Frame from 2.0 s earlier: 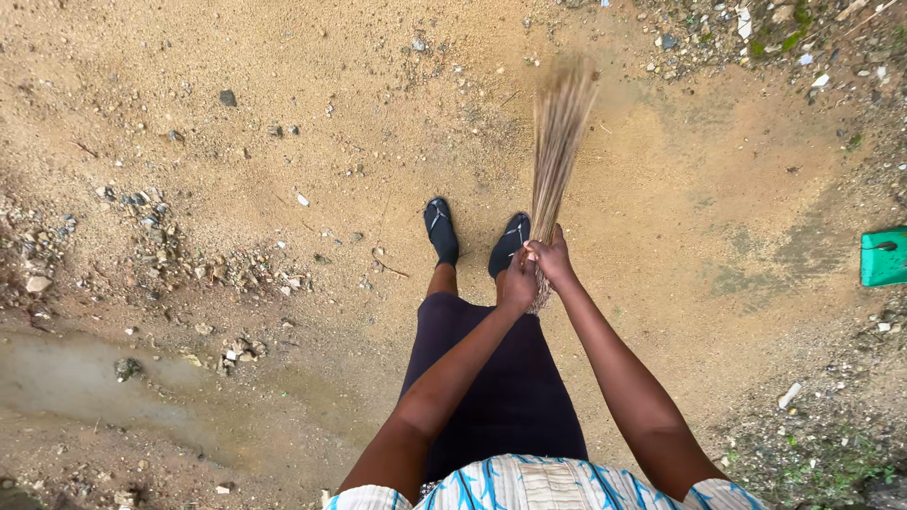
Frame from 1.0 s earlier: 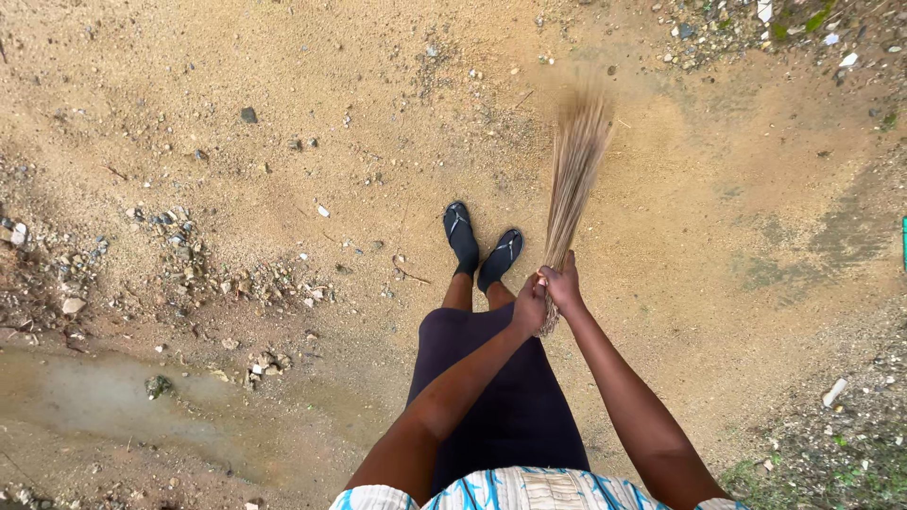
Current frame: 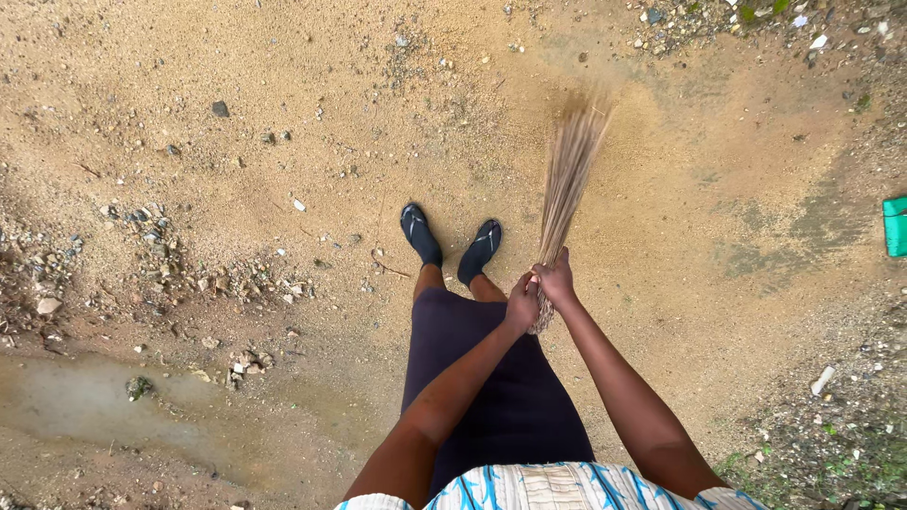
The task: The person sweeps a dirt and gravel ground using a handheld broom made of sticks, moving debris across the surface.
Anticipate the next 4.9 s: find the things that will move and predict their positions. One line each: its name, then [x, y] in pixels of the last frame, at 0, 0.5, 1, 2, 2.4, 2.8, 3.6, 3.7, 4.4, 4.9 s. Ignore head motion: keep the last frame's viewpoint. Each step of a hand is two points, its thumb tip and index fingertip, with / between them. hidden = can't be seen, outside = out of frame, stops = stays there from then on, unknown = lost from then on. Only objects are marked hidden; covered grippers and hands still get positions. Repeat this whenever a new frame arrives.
stick broom: [560, 210] [471, 215] [463, 218] [422, 229] [526, 227] [432, 245] [480, 254] [461, 263] [454, 265] [512, 290]
left hand: [535, 275]/[536, 269] [473, 274]/[477, 270] [461, 297]/[463, 291] [446, 306]/[444, 294] [500, 286]/[502, 284] [434, 295]/[438, 296] [433, 300]/[437, 298] [434, 291]/[437, 296] [447, 346]/[447, 333] [496, 324]/[499, 328]
right hand: [536, 266]/[557, 245] [472, 265]/[488, 233] [459, 282]/[479, 249] [443, 293]/[457, 250] [502, 277]/[522, 261] [432, 288]/[443, 263] [440, 296]/[472, 285] [431, 283]/[447, 278] [448, 327]/[471, 294] [493, 320]/[506, 307]

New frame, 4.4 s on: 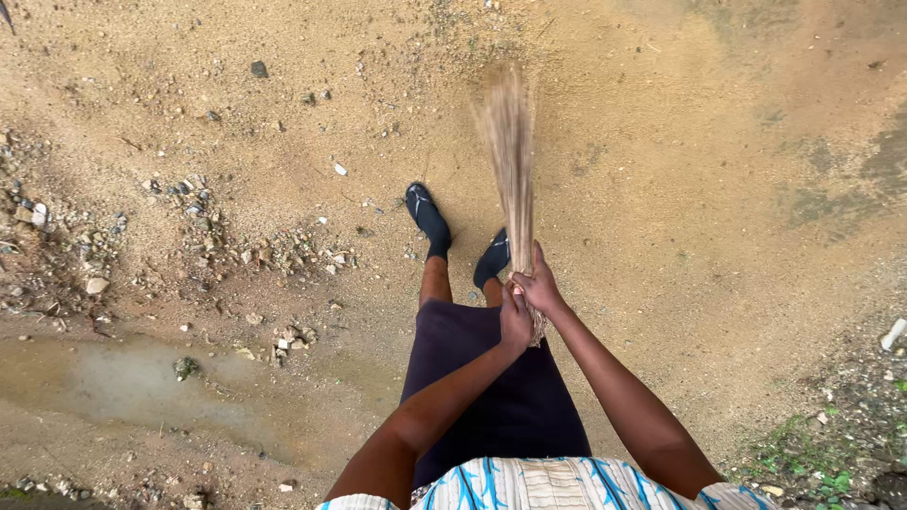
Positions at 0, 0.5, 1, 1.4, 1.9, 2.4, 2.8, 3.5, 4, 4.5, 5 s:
stick broom: [519, 207] [577, 235] [527, 232] [575, 265] [451, 254] [524, 251] [534, 266] [497, 246] [495, 274] [405, 255] [478, 253]
left hand: [517, 291]/[513, 280] [562, 270]/[563, 276] [527, 310]/[527, 305] [543, 288]/[539, 291] [457, 317]/[455, 313] [506, 324]/[502, 309] [521, 317]/[517, 307] [513, 335]/[502, 317] [482, 308]/[484, 308] [409, 322]/[410, 311] [444, 293]/[445, 294]
right hand: [515, 273]/[538, 236] [559, 267]/[569, 254] [526, 298]/[547, 263] [543, 286]/[559, 280] [459, 303]/[474, 273] [511, 308]/[522, 282] [521, 303]/[534, 289] [508, 316]/[518, 277] [477, 302]/[479, 300] [412, 305]/[433, 270] [447, 285]/[470, 273]

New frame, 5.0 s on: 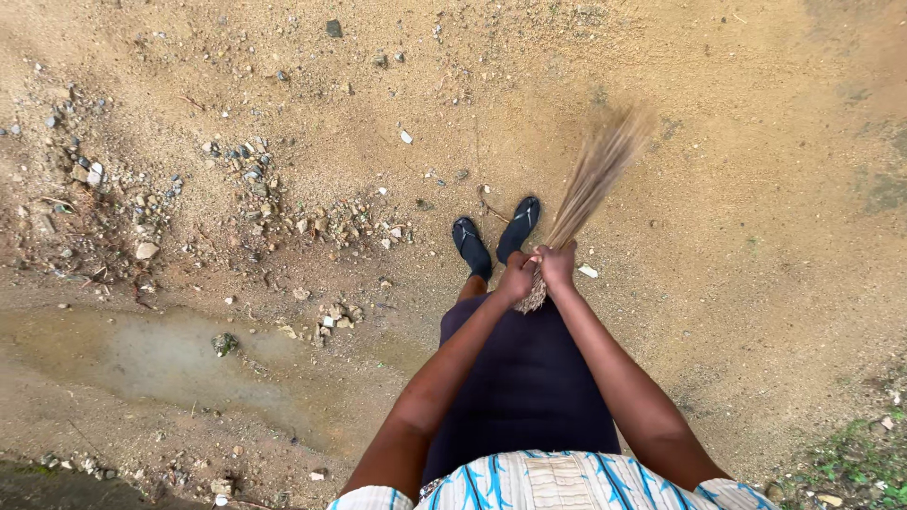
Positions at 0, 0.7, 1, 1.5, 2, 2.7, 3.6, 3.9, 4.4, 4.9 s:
stick broom: [574, 210] [505, 191] [512, 173] [589, 156] [489, 138] [511, 132] [610, 95] [568, 92] [529, 66] [558, 68]
left hand: [537, 251]/[534, 253] [509, 240]/[515, 240] [537, 244]/[532, 238] [566, 192]/[563, 196] [502, 206]/[501, 200] [494, 181]/[491, 185] [569, 153]/[563, 157] [560, 148]/[555, 156] [537, 155]/[537, 151] [546, 122]/[544, 133]
right hand: [537, 244]/[559, 233] [501, 236]/[513, 210] [524, 236]/[537, 196] [559, 188]/[574, 178] [492, 200]/[513, 158] [491, 176]/[505, 163] [570, 145]/[598, 133] [554, 145]/[569, 124] [528, 149]/[556, 101] [540, 119]/[559, 105]

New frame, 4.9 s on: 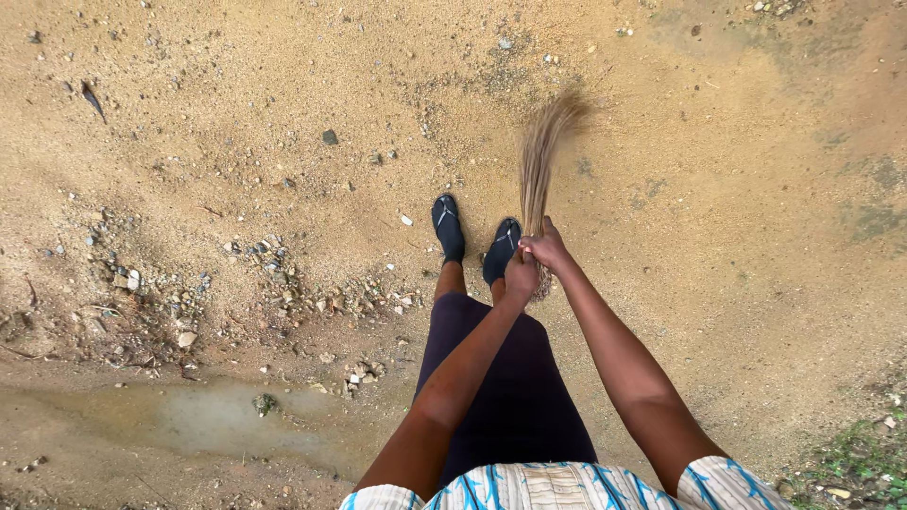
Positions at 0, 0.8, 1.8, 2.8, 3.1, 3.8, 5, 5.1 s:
stick broom: [534, 191] [551, 158] [576, 165] [505, 101] [520, 117] [500, 83] [602, 77] [619, 81]
left hand: [528, 245]/[528, 247] [522, 239]/[519, 232] [545, 238]/[545, 233] [504, 215]/[501, 201] [506, 183]/[503, 189] [491, 186]/[491, 179] [570, 165]/[566, 163] [579, 153]/[571, 155]
right hand: [522, 239]/[539, 218] [523, 228]/[544, 204] [543, 228]/[579, 202] [500, 203]/[529, 158] [503, 178]/[522, 158] [488, 179]/[520, 139] [571, 153]/[609, 121] [578, 148]/[609, 129]

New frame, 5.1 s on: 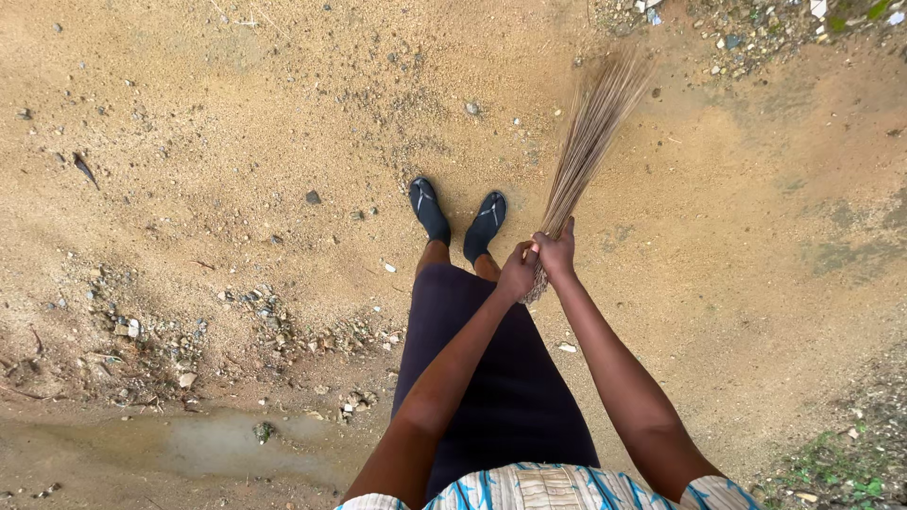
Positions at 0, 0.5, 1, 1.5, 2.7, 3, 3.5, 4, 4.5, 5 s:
stick broom: [572, 177] [464, 159] [524, 121] [454, 114] [518, 80] [473, 77] [590, 33] [456, 37] [497, 1] [488, 19]
left hand: [536, 244]/[531, 240] [471, 232]/[480, 228] [499, 216]/[499, 209] [463, 190]/[467, 185] [523, 150]/[523, 149] [514, 169]/[507, 163] [550, 127]/[546, 126] [466, 120]/[467, 122] [487, 112]/[486, 107] [489, 102]/[489, 105]
right hand: [537, 236]/[567, 214] [470, 227]/[490, 184] [500, 204]/[535, 171] [460, 182]/[479, 148] [519, 152]/[533, 115] [503, 166]/[514, 117] [552, 120]/[588, 98] [465, 117]/[486, 78] [492, 110]/[519, 67] [486, 95]/[502, 65]

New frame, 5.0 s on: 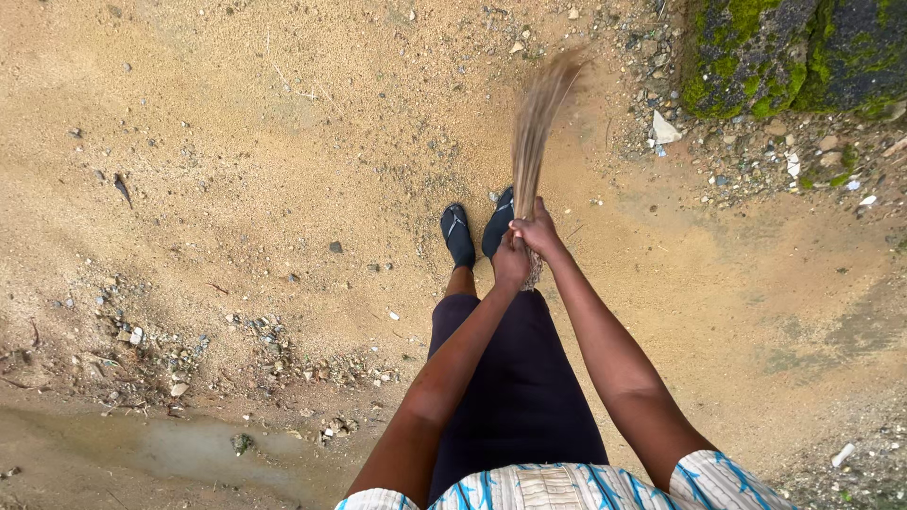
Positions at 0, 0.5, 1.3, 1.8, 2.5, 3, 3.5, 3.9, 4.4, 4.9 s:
stick broom: [527, 164] [482, 175] [517, 144] [478, 130] [498, 110] [493, 84] [575, 50] [496, 57] [496, 51] [504, 101]
left hand: [518, 235]/[516, 230] [524, 252]/[509, 243] [520, 213]/[517, 209] [504, 230]/[498, 218] [497, 177]/[496, 177] [539, 180]/[521, 171] [572, 129]/[568, 129] [519, 135]/[517, 137] [519, 156]/[509, 148] [502, 157]/[504, 162]
right hand: [515, 222]/[532, 197] [509, 241]/[516, 194] [518, 205]/[533, 174] [499, 219]/[514, 169] [494, 169]/[506, 146] [528, 171]/[538, 118] [568, 120]/[596, 86] [518, 136]/[533, 94] [516, 149]/[534, 98] [499, 149]/[508, 127]

